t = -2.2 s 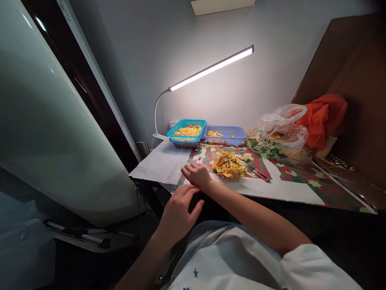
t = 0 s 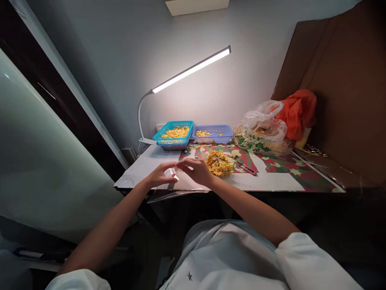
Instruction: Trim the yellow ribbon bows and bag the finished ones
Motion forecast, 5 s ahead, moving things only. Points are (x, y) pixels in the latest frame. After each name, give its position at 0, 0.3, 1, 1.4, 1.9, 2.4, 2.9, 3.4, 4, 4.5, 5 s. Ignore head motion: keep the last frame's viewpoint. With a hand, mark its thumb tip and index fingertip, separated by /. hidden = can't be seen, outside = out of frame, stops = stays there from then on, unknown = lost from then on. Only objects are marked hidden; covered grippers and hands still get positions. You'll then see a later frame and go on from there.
bunch of yellow ribbon bows: (220, 164) (220, 164) (217, 164) (217, 164) (218, 154) (215, 167) (214, 170) (211, 172) (206, 166) (208, 163) (211, 165)
small clear plastic bag: (180, 180) (183, 181) (184, 173) (190, 168) (195, 166) (196, 169) (196, 171) (196, 173) (199, 168) (199, 166) (202, 167)
left hand: (179, 179)/(184, 165) (180, 170)/(184, 167) (181, 163)/(182, 159) (182, 162)/(184, 157) (186, 162)/(188, 157) (191, 161)/(193, 158) (193, 161)/(194, 159) (193, 162)/(196, 160) (196, 161)/(199, 159) (190, 160)/(196, 160) (204, 170)/(208, 170)
right hand: (179, 167)/(175, 168) (189, 162)/(187, 162) (220, 161)/(219, 161) (227, 163)/(220, 162) (224, 150)/(222, 153) (217, 162)/(217, 164) (217, 167)/(214, 168) (213, 166)/(213, 167) (209, 157)/(207, 160) (214, 157)/(212, 159) (214, 158)/(212, 160)

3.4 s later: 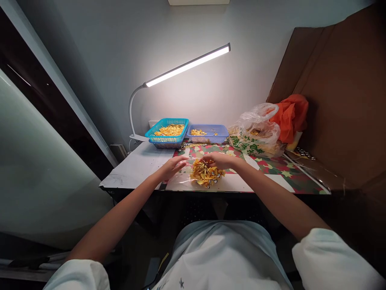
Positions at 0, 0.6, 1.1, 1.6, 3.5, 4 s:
bunch of yellow ribbon bows: (206, 172) (200, 166) (203, 163) (206, 165) hidden (196, 169)
small clear plastic bag: (190, 173) (193, 169) (194, 166) (196, 167) (185, 166) (188, 167)
left hand: (187, 163)/(190, 160) (190, 161)/(194, 159) (185, 160)/(190, 160) (199, 170)/(202, 170) (211, 168)/(205, 170) (169, 157)/(163, 160)
right hand: (208, 167)/(207, 167) (204, 158)/(202, 160) (209, 157)/(207, 160) (209, 158)/(207, 160) unknown

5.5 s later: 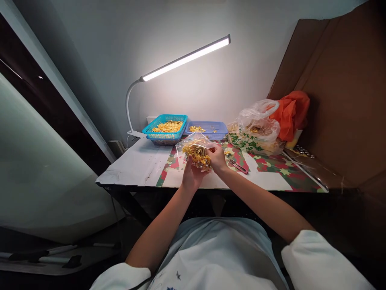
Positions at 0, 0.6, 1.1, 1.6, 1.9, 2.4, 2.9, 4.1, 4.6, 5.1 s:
bunch of yellow ribbon bows: (198, 156) (200, 161) (205, 166) (204, 162) (204, 163) (207, 167) (216, 170) (205, 142) (206, 134) (207, 155)
small clear plastic bag: (194, 151) (199, 155) (205, 162) (205, 160) (205, 162) (209, 166) (217, 172) (205, 139) (206, 133) (207, 157)
left hand: (190, 153)/(198, 151) (196, 156)/(201, 153) (205, 164)/(210, 160) (206, 169)/(208, 166) (214, 170)/(215, 169) (192, 176)/(202, 157) (207, 179)/(207, 171) (197, 124)/(194, 127) (197, 123)/(194, 126) (186, 171)/(198, 167)
right hand: (201, 147)/(202, 148) (203, 154)/(200, 154) (203, 174)/(201, 160) (204, 169)/(201, 156) (204, 170)/(201, 157) (204, 183)/(206, 163) (226, 176)/(219, 169) (220, 125)/(219, 127) (219, 121)/(220, 123) (230, 164)/(222, 164)

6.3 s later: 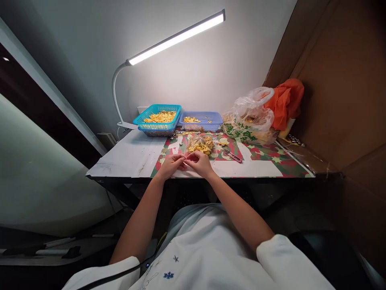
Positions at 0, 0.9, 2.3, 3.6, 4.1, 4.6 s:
left hand: (188, 159)/(186, 162) (190, 156)/(187, 161) (187, 155)/(186, 161) (181, 153)/(180, 157) stops
right hand: (184, 161)/(186, 160) (186, 164)/(188, 166) (184, 167)/(186, 169) (252, 143)/(253, 141) (264, 148)/(257, 147) (268, 154)/(257, 152)

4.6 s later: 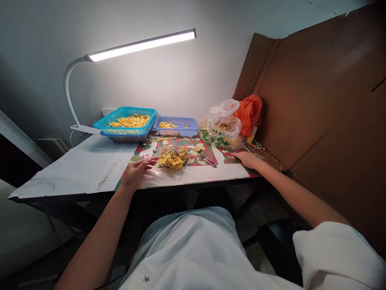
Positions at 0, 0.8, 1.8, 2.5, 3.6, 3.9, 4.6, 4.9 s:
bunch of yellow ribbon bows: (173, 158) (173, 159) (172, 159) (174, 157) (175, 158) (175, 160) (173, 146) (173, 130)
small clear plastic bag: (171, 161) (171, 163) (171, 162) (172, 160) (174, 159) (175, 161) (173, 145) (174, 129)
left hand: (152, 160)/(154, 164) (159, 166)/(157, 165) (159, 165)/(157, 165) (159, 165)/(156, 165) (154, 167)/(153, 169) (157, 172)/(158, 166) (158, 141)/(158, 140) (161, 110)/(159, 113)
right hand: (239, 158)/(230, 156) (258, 134)/(259, 135) (272, 116)/(263, 120) (259, 132)/(258, 133) (194, 164)/(194, 167) (196, 166)/(193, 166) (192, 139)/(193, 141) (190, 116)/(192, 119)

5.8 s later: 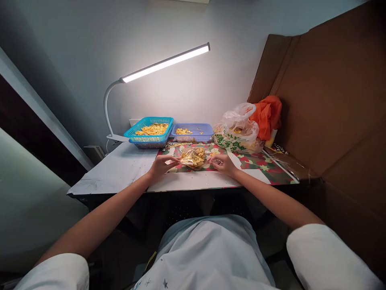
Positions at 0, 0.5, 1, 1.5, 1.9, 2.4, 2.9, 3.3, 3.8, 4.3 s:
left hand: (181, 163)/(180, 162) (178, 171)/(181, 171) (178, 167)/(177, 171) (181, 166)/(178, 167) (178, 166)/(177, 167) (178, 167)/(177, 167) (180, 168)/(178, 167) (181, 161)/(177, 165) (178, 159)/(176, 166) (187, 162)/(183, 166)

